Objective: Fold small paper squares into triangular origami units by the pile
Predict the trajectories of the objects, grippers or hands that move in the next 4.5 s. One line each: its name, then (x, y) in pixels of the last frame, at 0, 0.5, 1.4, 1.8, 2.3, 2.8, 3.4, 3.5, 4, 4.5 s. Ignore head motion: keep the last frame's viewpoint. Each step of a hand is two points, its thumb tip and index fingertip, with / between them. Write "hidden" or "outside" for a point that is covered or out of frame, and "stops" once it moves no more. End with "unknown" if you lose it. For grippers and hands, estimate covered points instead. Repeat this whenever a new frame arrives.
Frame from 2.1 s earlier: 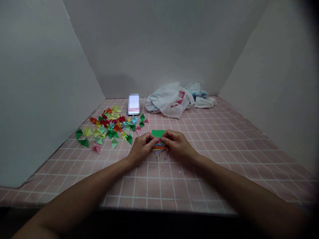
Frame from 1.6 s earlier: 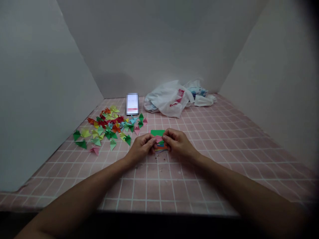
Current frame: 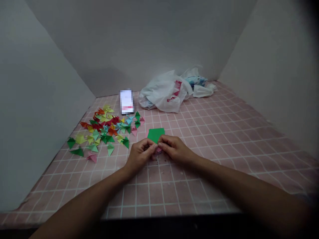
pink origami paper: (158, 149) (155, 148) (156, 147) (154, 150) (155, 142) (155, 143) (156, 146) (157, 146) (155, 146) (155, 144)
right hand: (157, 144)/(161, 150) (157, 145)/(161, 151) (157, 147)/(160, 151) (157, 149)/(161, 155) (160, 143)/(159, 142) (159, 146)/(155, 149) (159, 145)/(155, 147) (160, 144)/(157, 146) (158, 146)/(154, 146) (158, 147)/(157, 150)

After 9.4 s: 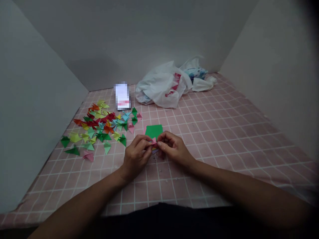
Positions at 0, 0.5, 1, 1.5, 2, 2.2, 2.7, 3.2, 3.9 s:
pink origami paper: (154, 141) (155, 142) (157, 140) (155, 142) (152, 144) (153, 146) (155, 147) (154, 151) (156, 157)
left hand: (150, 144)/(152, 147) (150, 145)/(153, 147) (151, 146)/(154, 148) (149, 145)/(152, 147) (149, 140)/(146, 140) (150, 141)/(145, 140) (153, 145)/(150, 142) (155, 149)/(150, 144) (158, 153)/(152, 148)
right hand: (156, 143)/(158, 143) (155, 146)/(155, 146) (157, 141)/(161, 142) (156, 141)/(161, 140) (156, 144)/(159, 144) (155, 144)/(158, 145) (154, 145)/(158, 146) (152, 150)/(158, 147) (154, 148)/(158, 148)

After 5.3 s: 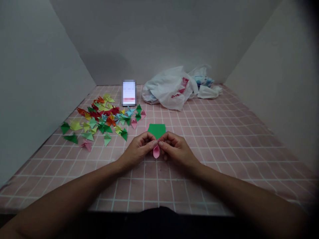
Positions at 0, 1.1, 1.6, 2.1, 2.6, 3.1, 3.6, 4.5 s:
pink origami paper: (157, 151) (157, 154) (156, 153) (160, 139) (153, 138) (153, 140) (157, 145) (158, 145)
left hand: (159, 142)/(156, 144) (160, 147)/(155, 146) (161, 146)/(155, 146) (154, 136)/(154, 137) (157, 141)/(154, 136) (158, 139)/(154, 136) (161, 146)/(154, 138) (158, 139)/(159, 143)
right hand: (157, 142)/(162, 145) (157, 144)/(160, 150) (158, 141)/(161, 142) (165, 133)/(169, 135) (160, 139)/(166, 141) (157, 142)/(165, 144) (158, 141)/(163, 142) (158, 141)/(161, 143)

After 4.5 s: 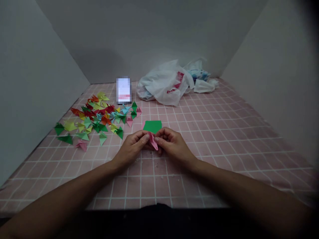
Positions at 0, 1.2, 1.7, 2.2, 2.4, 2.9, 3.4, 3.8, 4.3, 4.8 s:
pink origami paper: (154, 141) (153, 144) (152, 144) (152, 145) (153, 145) (152, 145) (152, 146) (153, 146) stops

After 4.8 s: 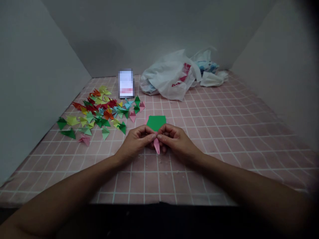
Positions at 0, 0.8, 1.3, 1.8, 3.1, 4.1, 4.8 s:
pink origami paper: (157, 144) (157, 146) (156, 146) (156, 145) (155, 140) (155, 135) (153, 138)
left hand: (159, 135)/(155, 138) (158, 137)/(155, 139) (159, 138)/(155, 139) (158, 138)/(154, 139) (154, 132)/(150, 133) (151, 128)/(148, 130) (154, 133)/(149, 132)
right hand: (156, 136)/(158, 137) (156, 136)/(159, 137) (156, 137)/(159, 138) (155, 136)/(159, 138) (153, 138)/(159, 144) (160, 130)/(160, 133) (155, 139)/(153, 141)

